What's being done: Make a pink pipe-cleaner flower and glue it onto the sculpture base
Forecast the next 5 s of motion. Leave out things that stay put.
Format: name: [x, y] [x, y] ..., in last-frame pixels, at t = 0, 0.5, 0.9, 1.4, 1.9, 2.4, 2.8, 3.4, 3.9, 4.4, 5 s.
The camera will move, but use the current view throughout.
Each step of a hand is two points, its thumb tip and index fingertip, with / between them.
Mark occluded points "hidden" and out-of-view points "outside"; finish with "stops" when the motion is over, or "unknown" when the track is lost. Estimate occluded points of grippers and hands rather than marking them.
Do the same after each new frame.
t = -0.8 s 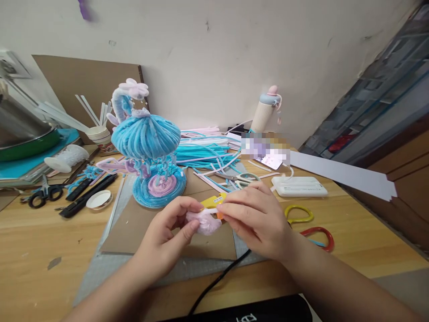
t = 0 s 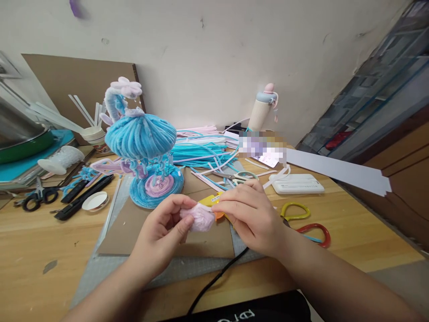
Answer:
left hand: [195, 214]/[195, 209] [197, 216]/[195, 205] [197, 217]/[195, 205] [200, 214]/[192, 207] [201, 219]/[204, 207] [197, 220]/[200, 212] [197, 218]/[202, 209] [207, 230]/[205, 213] [209, 231]/[204, 211] [209, 232]/[203, 216] [206, 229]/[198, 215]
right hand: [228, 208]/[212, 211] [229, 211]/[212, 215] [221, 222]/[211, 216] [205, 233]/[209, 210] [208, 228]/[211, 213] [207, 228]/[212, 202] [207, 226]/[212, 208] [224, 204]/[218, 207] [223, 205]/[217, 208] [222, 206]/[216, 210] [223, 209]/[214, 211]

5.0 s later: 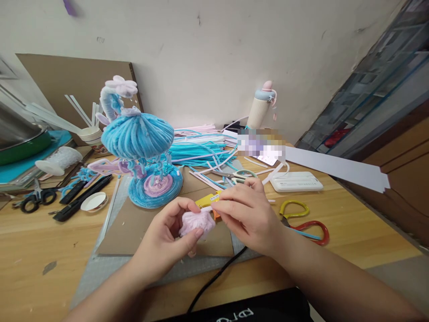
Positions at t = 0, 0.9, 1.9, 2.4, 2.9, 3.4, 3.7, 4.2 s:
pink pipe-cleaner flower: [198, 223] [196, 222] [194, 220] [191, 216] stops
left hand: [204, 229]/[197, 215] [203, 228]/[196, 213] [199, 227]/[193, 210] [192, 224]/[187, 206] [194, 224]/[189, 207] [192, 223]/[187, 207] [193, 223]/[187, 208] [191, 221]/[185, 205]
right hand: [221, 208]/[212, 211] [224, 209]/[210, 215] [224, 206]/[212, 217] [221, 207]/[214, 208] [226, 208]/[213, 217] [222, 212]/[214, 218] [223, 213]/[215, 220] [219, 218]/[210, 219]

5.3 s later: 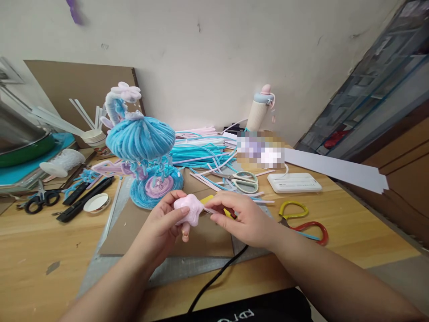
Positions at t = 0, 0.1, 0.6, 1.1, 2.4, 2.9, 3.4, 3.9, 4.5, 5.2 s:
pink pipe-cleaner flower: [190, 209] [189, 208] [188, 212] [197, 221] [194, 220] [201, 221] [200, 230] [190, 228] [174, 216] [188, 218]
left hand: [192, 208]/[185, 198] [192, 208]/[183, 197] [190, 213]/[182, 202] [201, 228]/[195, 218] [200, 223]/[195, 215] [198, 232]/[198, 220] [194, 240]/[191, 232] [191, 231]/[185, 227] [178, 217]/[169, 215] [188, 222]/[185, 217]
right hand: [212, 217]/[203, 211] [211, 216]/[201, 210] [215, 219]/[204, 215] [210, 223]/[208, 214] [207, 230]/[206, 213] [206, 227]/[209, 214] [210, 235]/[211, 221] [217, 243]/[202, 234] [217, 218]/[224, 223] [217, 196]/[222, 223]

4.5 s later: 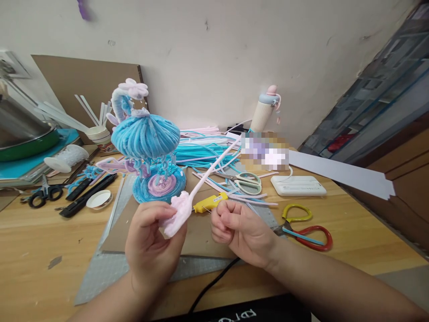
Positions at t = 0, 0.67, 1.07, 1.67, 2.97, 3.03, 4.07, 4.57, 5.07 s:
pink pipe-cleaner flower: [178, 215] [192, 217] [203, 213] [203, 221] [203, 249] [203, 249] [204, 254] [204, 245] [201, 233]
left hand: [182, 216]/[173, 214] [191, 221]/[189, 217] [192, 226]/[199, 209] [207, 216]/[201, 211] [213, 239]/[210, 237] [213, 240]/[210, 237] [216, 249]/[211, 243] [213, 240]/[210, 231] [210, 228]/[203, 232]
right hand: [223, 219]/[228, 224] [221, 196]/[226, 224] [208, 221]/[199, 211] [205, 222]/[201, 216] [215, 225]/[216, 221] [214, 226]/[216, 222] [211, 229]/[211, 224] [211, 227]/[212, 220] [211, 220]/[213, 214]

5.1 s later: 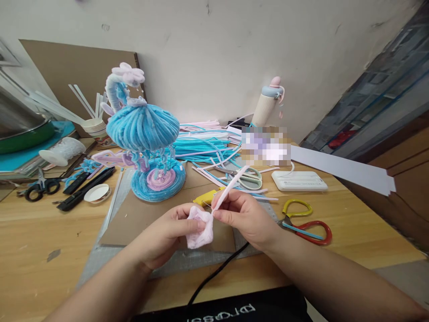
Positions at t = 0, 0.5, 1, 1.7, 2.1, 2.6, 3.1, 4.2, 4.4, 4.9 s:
right hand: [210, 214]/[213, 209] [209, 218]/[210, 211] [209, 217]/[213, 214] [212, 217]/[212, 218] [214, 220]/[218, 224] [214, 221]/[216, 224] [213, 218]/[215, 220] [211, 212]/[217, 216] [211, 212]/[213, 218] [213, 209]/[221, 217]

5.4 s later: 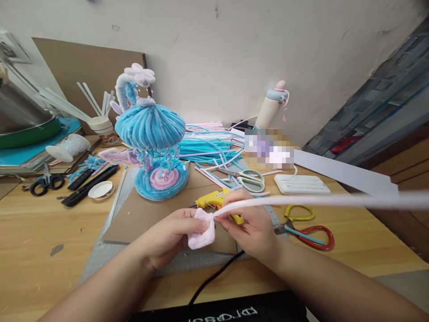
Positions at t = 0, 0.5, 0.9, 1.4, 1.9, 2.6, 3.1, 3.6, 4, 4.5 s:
pink pipe-cleaner flower: [202, 229] [202, 231] [202, 232] [203, 228] [203, 214] [218, 219] [220, 219] stops
left hand: [214, 227]/[205, 234] [213, 229]/[205, 237] [213, 230]/[204, 236] [214, 224]/[207, 234] [208, 206]/[201, 203] [200, 205]/[202, 199] [205, 211]/[204, 212] [203, 217]/[210, 217] [201, 222]/[217, 216] [210, 227]/[212, 211]
right hand: [220, 215]/[217, 219] [219, 218]/[216, 222] [221, 218]/[214, 223] [222, 216]/[224, 224] [206, 217]/[207, 208] [214, 212]/[215, 210] stops

